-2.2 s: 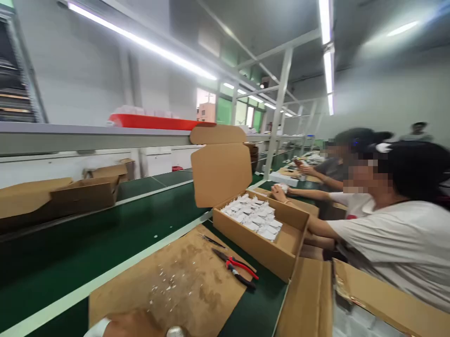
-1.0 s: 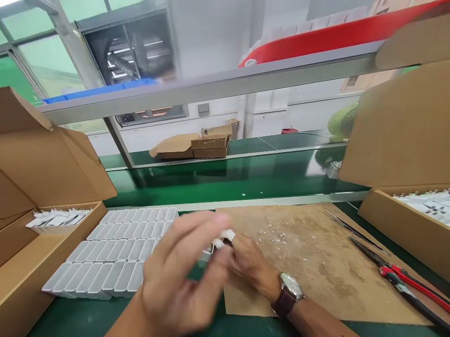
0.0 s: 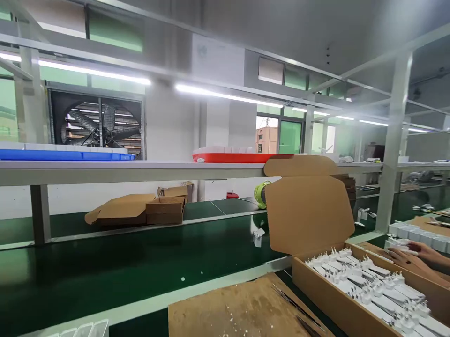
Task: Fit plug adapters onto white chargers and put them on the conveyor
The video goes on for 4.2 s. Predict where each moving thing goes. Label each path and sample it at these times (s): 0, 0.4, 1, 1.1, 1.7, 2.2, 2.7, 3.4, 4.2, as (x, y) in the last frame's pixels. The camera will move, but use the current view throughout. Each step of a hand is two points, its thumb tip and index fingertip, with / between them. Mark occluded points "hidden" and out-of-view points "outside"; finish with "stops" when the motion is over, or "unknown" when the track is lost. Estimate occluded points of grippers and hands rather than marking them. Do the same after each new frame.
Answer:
white charger with plug adapter: hidden outside outside outside outside outside outside (151, 313) (156, 307)

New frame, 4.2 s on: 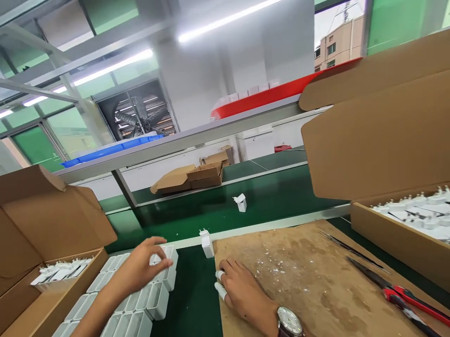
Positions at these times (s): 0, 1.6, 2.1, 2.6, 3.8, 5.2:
left hand: (174, 259)/(168, 263) (218, 323)/(203, 272) unknown
right hand: (228, 289)/(223, 286) (237, 296)/(222, 291) (233, 290)/(221, 280) (231, 289)/(221, 281) (226, 293)/(223, 284) (224, 290)/(223, 282)

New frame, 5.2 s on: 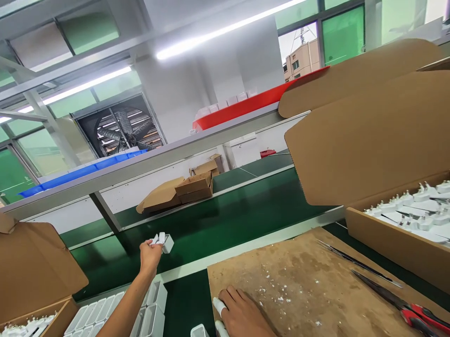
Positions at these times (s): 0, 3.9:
white charger shell: (199, 331) (183, 329)
right hand: (222, 328)/(220, 316) outside/(185, 306)

